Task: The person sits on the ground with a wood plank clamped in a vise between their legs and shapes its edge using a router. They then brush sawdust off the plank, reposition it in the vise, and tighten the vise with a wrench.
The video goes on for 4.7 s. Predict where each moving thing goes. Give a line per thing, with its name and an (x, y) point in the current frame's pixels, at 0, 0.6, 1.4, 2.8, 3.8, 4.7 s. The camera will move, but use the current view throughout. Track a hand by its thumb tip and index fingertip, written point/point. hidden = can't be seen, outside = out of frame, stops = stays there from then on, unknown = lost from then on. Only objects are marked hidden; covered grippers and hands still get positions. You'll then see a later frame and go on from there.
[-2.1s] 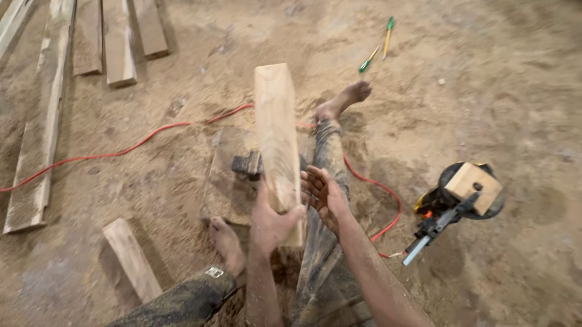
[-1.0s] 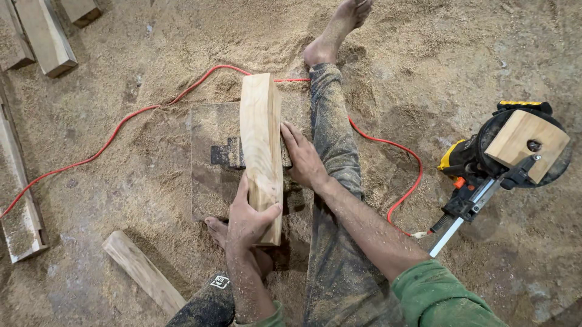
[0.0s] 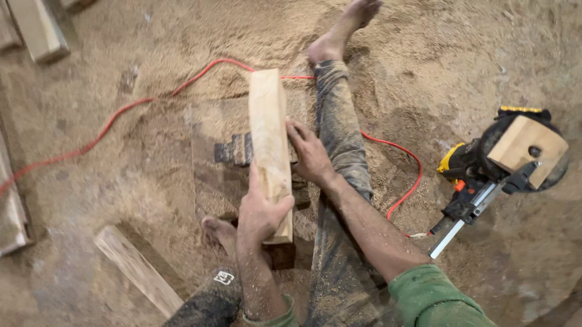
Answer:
pale curved wood plank: (271, 154) (269, 143) (272, 160) (271, 162) (272, 161) (273, 157)
metal vise handle rod: hidden hidden (321, 163) (318, 140) hidden hidden
right hand: (282, 164)/(287, 120) (307, 156)/(286, 129) (317, 143)/(318, 142) (321, 113)/(314, 116) (293, 169)/(295, 120) (305, 165)/(300, 120)

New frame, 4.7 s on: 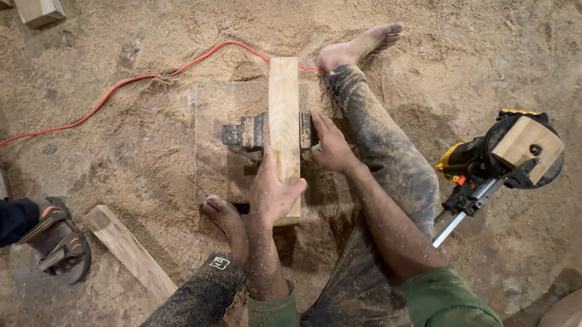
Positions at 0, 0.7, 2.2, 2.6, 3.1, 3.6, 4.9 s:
metal vise handle rod: hidden (329, 136) (322, 159) (322, 160) (325, 155) (323, 152) (324, 146)
right hand: (312, 151)/(311, 106) (325, 139)/(328, 136) (320, 160)/(315, 162) (321, 154)/(318, 154) (323, 150)/(319, 150) (321, 156)/(327, 149) (316, 155)/(322, 155)

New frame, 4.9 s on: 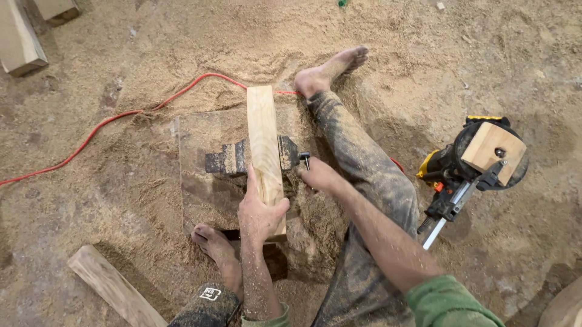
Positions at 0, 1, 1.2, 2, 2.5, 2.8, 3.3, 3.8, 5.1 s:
metal vise handle rod: (306, 163) (301, 144) (304, 139) (303, 143) (299, 156) (302, 164) (302, 167) (303, 168) (307, 179)
left hand: (284, 204)/(245, 165) (284, 205)/(246, 165) (286, 202)/(246, 167) (288, 200)/(247, 165) (287, 203)/(245, 166) (288, 203)/(245, 165) (287, 204)/(244, 164) (284, 206)/(245, 166) (261, 137)/(233, 131)
right hand: (299, 173)/(306, 172) (305, 139)/(299, 141) (300, 122)/(296, 127) (290, 133)/(291, 142) (299, 140)/(301, 153) (306, 149)/(304, 154) (306, 152)/(292, 176) (306, 152)/(297, 169) (309, 158)/(300, 176)

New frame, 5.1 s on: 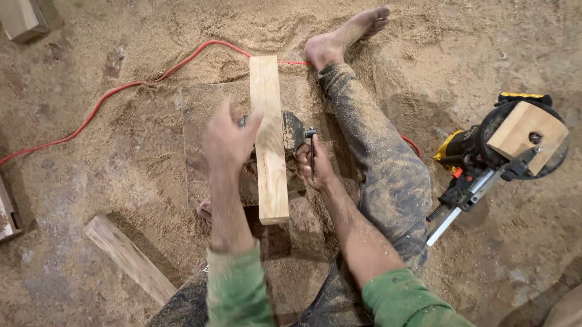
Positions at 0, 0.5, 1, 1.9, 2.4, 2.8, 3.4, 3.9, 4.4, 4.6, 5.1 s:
metal vise handle rod: (313, 158) (310, 160) (311, 161) (312, 159) (314, 159) (311, 142) (313, 124) (311, 113) (333, 106) (332, 156) (323, 180)
left hand: (263, 113)/(233, 106) (280, 91)/(272, 89) (280, 93)/(268, 92) (277, 91)/(263, 75) (283, 97)/(265, 78) (284, 99)/(260, 79) stops
right hand: (316, 136)/(306, 154) (318, 134)/(306, 158) (320, 138)/(310, 156) (317, 137)/(318, 160) (319, 135)/(316, 154) (318, 131)/(307, 141) (310, 102)/(307, 107) (306, 84)/(300, 88) (327, 106)/(329, 107) (335, 146)/(340, 148) (320, 169)/(322, 179)

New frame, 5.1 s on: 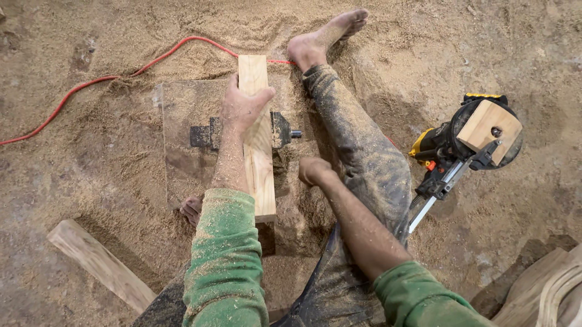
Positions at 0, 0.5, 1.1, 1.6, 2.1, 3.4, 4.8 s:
metal vise handle rod: (307, 176) (300, 155) (300, 154) (301, 155) (300, 156) (300, 157) (303, 161)
right hand: (304, 165)/(306, 174) (301, 157)/(298, 150) (300, 147)/(297, 141) (298, 139)/(295, 140) (297, 140)/(296, 128) (297, 137)/(298, 149) (299, 144)/(300, 154)

